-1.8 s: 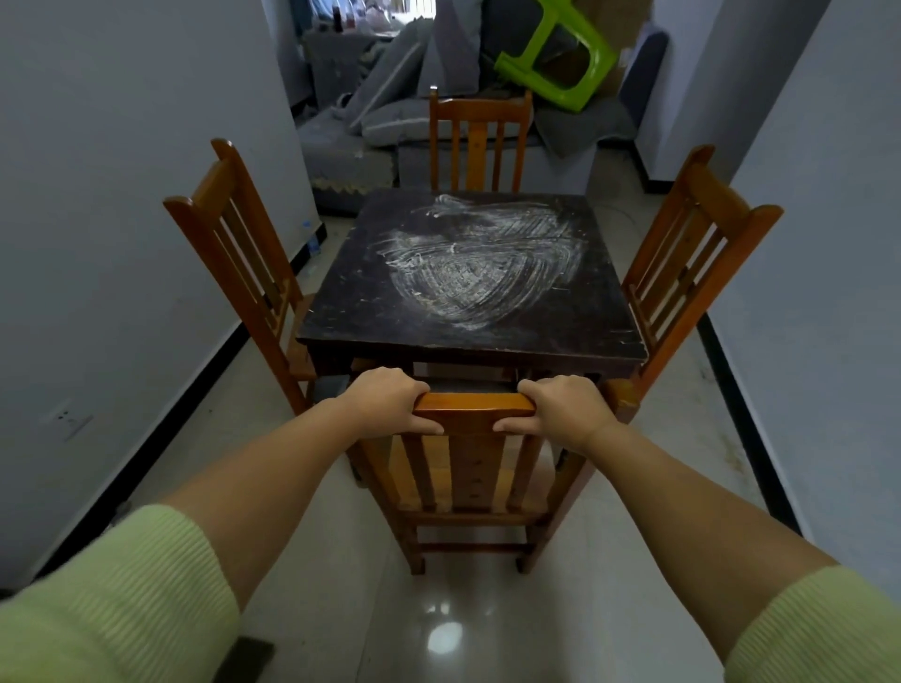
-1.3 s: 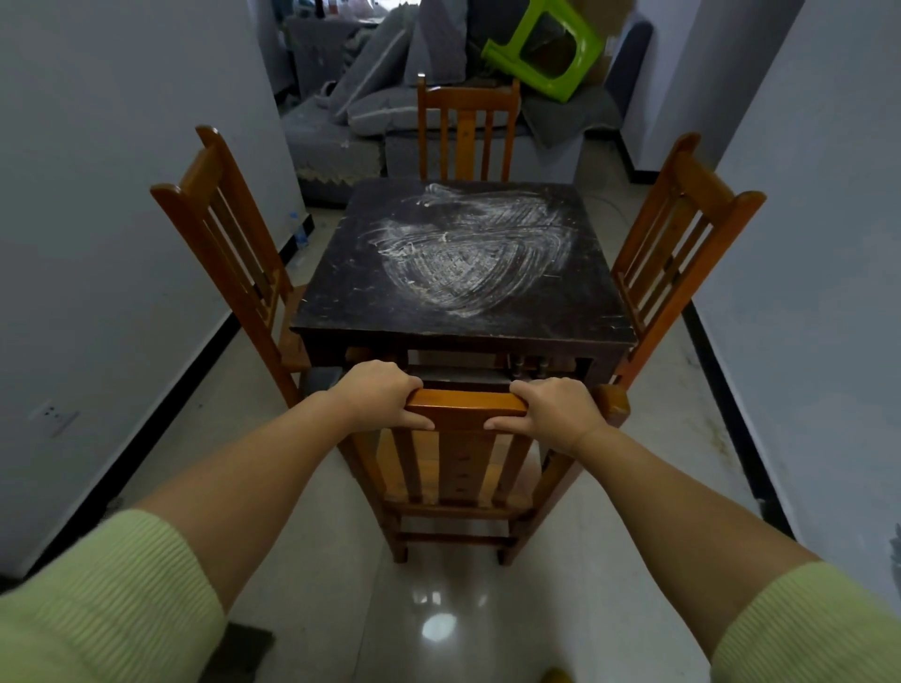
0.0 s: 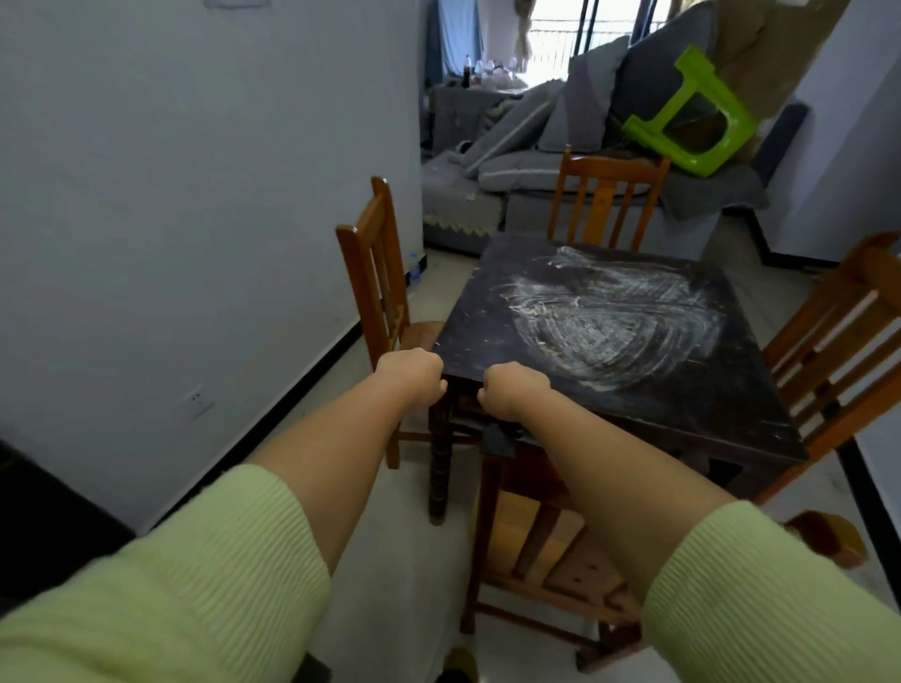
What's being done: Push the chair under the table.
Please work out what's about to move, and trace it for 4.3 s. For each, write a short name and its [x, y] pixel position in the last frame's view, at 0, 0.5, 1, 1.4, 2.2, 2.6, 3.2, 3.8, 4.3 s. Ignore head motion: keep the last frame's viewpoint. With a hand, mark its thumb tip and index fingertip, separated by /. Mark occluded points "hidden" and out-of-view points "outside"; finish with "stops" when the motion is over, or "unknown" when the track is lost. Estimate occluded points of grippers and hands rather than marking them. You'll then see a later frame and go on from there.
wooden slat-back chair: [391, 317] [391, 317] [391, 317] [391, 317] [392, 300] [387, 291] [384, 282] [376, 261] [379, 247]
left hand: [444, 378]/[429, 384] [448, 309]/[438, 317] [468, 289]/[460, 292] [426, 242]/[417, 247] [359, 214]/[373, 201] [366, 218]/[382, 203] [376, 225]/[385, 221] [366, 213]/[376, 213] [375, 209]/[391, 214]
right hand: [482, 390]/[495, 398] [491, 332]/[498, 336] [479, 298]/[485, 303] [445, 268]/[448, 275] [363, 215]/[382, 233] [375, 226]/[377, 224] [376, 225]/[380, 224] [379, 227]/[373, 232] [384, 222]/[378, 225]

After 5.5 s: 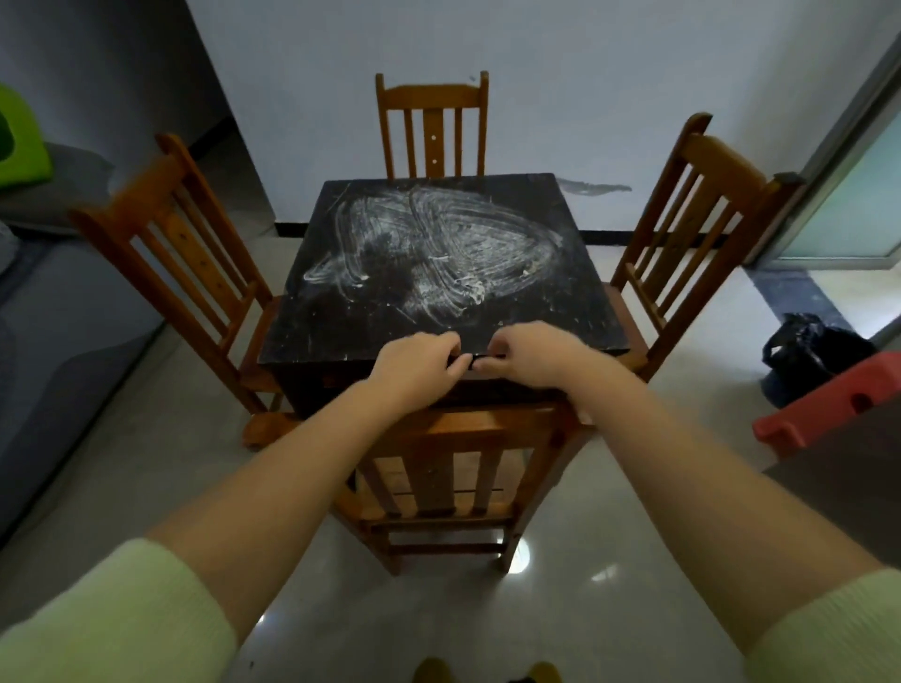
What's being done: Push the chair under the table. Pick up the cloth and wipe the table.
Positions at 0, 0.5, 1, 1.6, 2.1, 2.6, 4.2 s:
left hand: [469, 353]/[452, 358] [613, 359]/[599, 363] [791, 338]/[772, 340] [853, 256]/[840, 256] [862, 187]/[850, 189] [858, 154]/[852, 154] outside
right hand: [468, 364]/[489, 359] [655, 384]/[658, 384] [837, 351]/[840, 358] [896, 264]/[896, 271] outside/[900, 203] [897, 165]/[894, 169] outside

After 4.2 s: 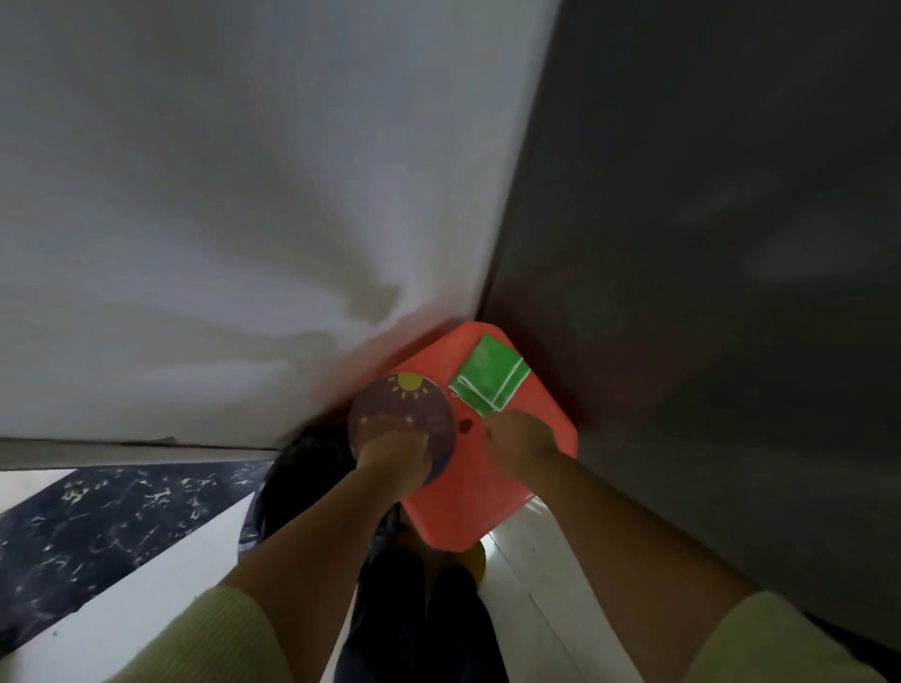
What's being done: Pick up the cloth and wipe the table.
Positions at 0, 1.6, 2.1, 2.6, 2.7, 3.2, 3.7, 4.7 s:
green cloth with white trim: [490, 375] [490, 434] [526, 528] outside outside outside hidden hidden
left hand: [426, 445]/[418, 436] [436, 451]/[423, 445] [467, 492]/[463, 472] outside/[405, 680] outside outside unknown
right hand: [489, 427]/[489, 431] [489, 438]/[485, 412] [527, 554]/[532, 521] outside outside outside unknown

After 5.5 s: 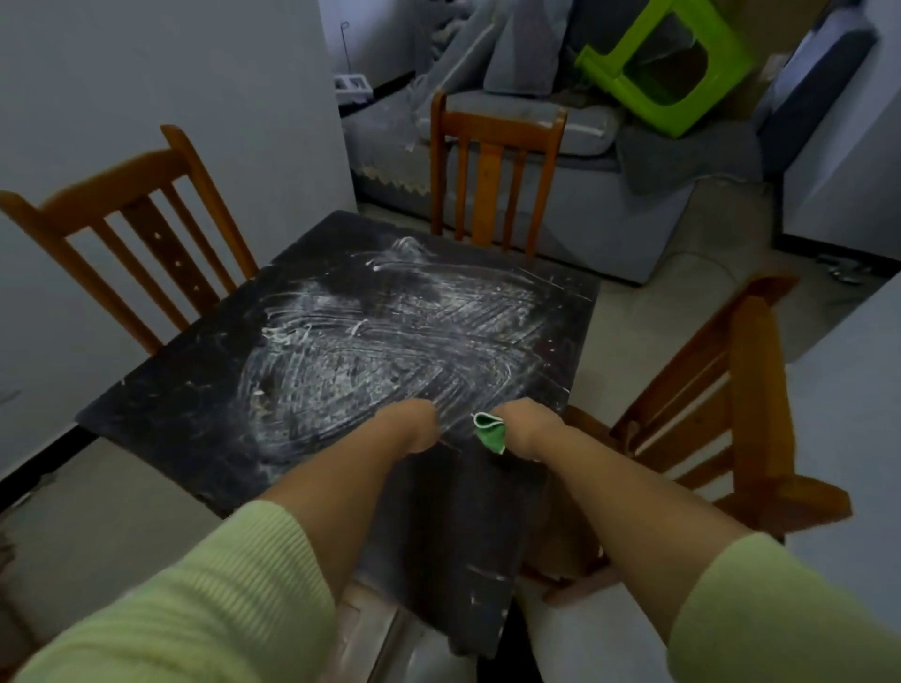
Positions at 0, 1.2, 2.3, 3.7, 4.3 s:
green cloth with white trim: [490, 432] [511, 313] [533, 312] [465, 315] [445, 345]
left hand: [433, 424]/[421, 427] [489, 319]/[483, 305] [488, 321]/[483, 307] [410, 316]/[398, 304] [409, 317]/[400, 304]
right hand: [505, 436]/[497, 427] [526, 319]/[507, 292] [544, 318]/[534, 302] [471, 314]/[452, 309] [450, 353]/[421, 337]

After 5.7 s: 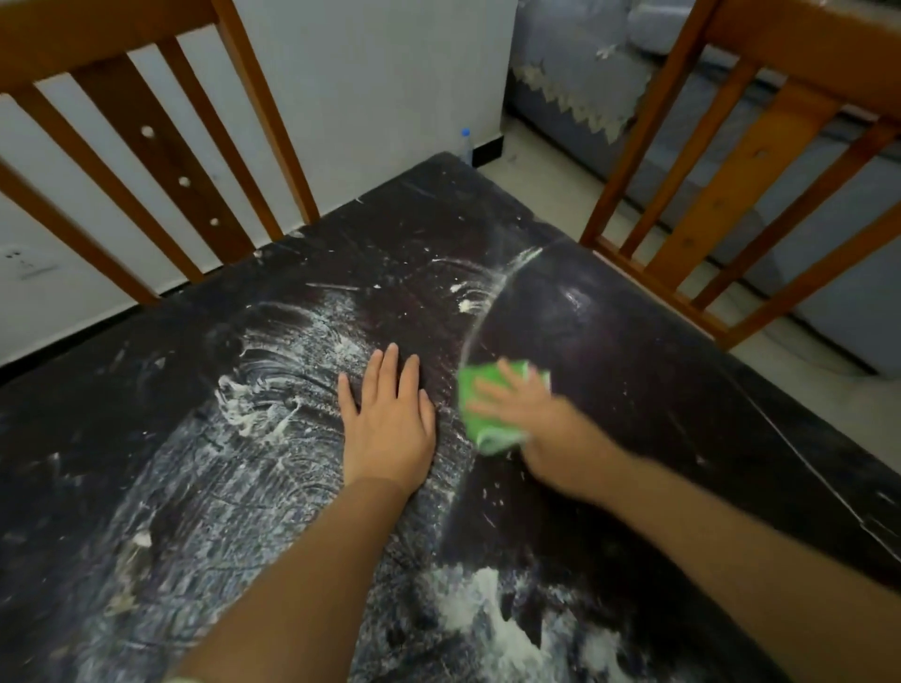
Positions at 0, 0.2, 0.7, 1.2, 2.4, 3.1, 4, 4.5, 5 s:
green cloth with white trim: [496, 406] [483, 421] [471, 344] [517, 211] [444, 378] [423, 382] [395, 444] [321, 232] [312, 380]
left hand: [421, 388]/[409, 349] [419, 387]/[409, 349] [414, 387]/[408, 346] [374, 351]/[363, 315] [368, 350]/[361, 314] [362, 351]/[348, 303] [267, 356]/[253, 308] [248, 371]/[230, 331] [244, 373]/[234, 338]
right hand: [526, 424]/[466, 391] [511, 413]/[459, 394] [504, 357]/[450, 325] [533, 218]/[510, 204] [464, 368]/[415, 352] [457, 378]/[388, 377] [423, 440]/[360, 445] [332, 236]/[317, 224] [331, 377]/[277, 373]

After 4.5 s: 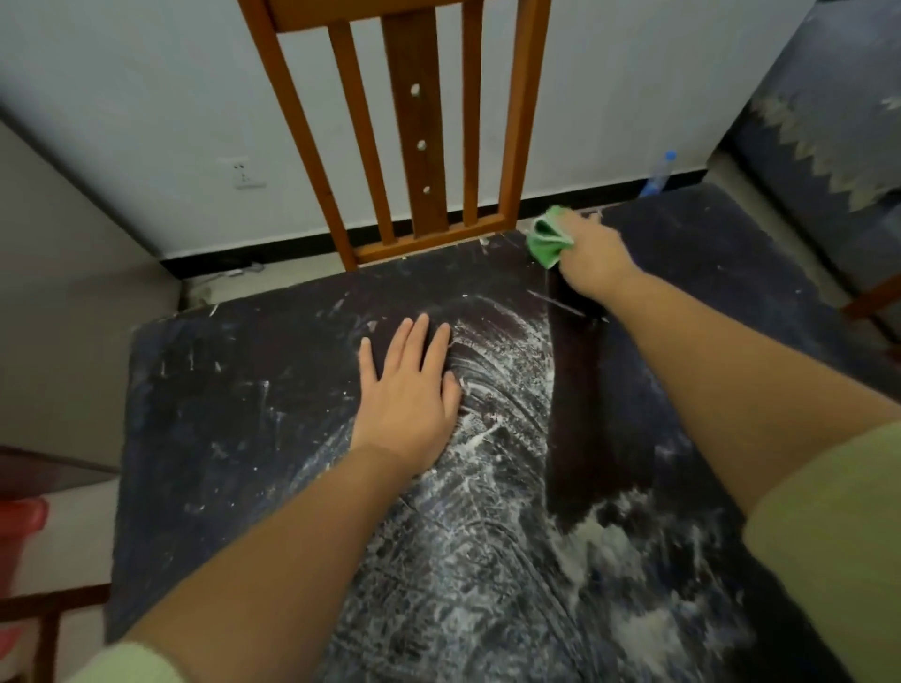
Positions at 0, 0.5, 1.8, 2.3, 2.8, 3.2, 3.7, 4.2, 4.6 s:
green cloth with white trim: [549, 237] [525, 409] [508, 404] [403, 398] [395, 293] [352, 465] [321, 289] [327, 633] [288, 315]
left hand: [451, 367]/[441, 317] [446, 367]/[440, 324] [395, 404]/[392, 346] [376, 403]/[366, 333] [298, 424]/[294, 373] [292, 419]/[277, 362] [262, 455]/[259, 397] [212, 480]/[219, 413] [219, 558]/[226, 501]
right hand: [561, 246]/[546, 227] [544, 412]/[493, 388] [531, 387]/[474, 378] [415, 391]/[367, 363] [420, 294]/[387, 271] [401, 465]/[311, 448] [340, 284]/[310, 269] [359, 646]/[289, 635] [304, 312]/[280, 293]

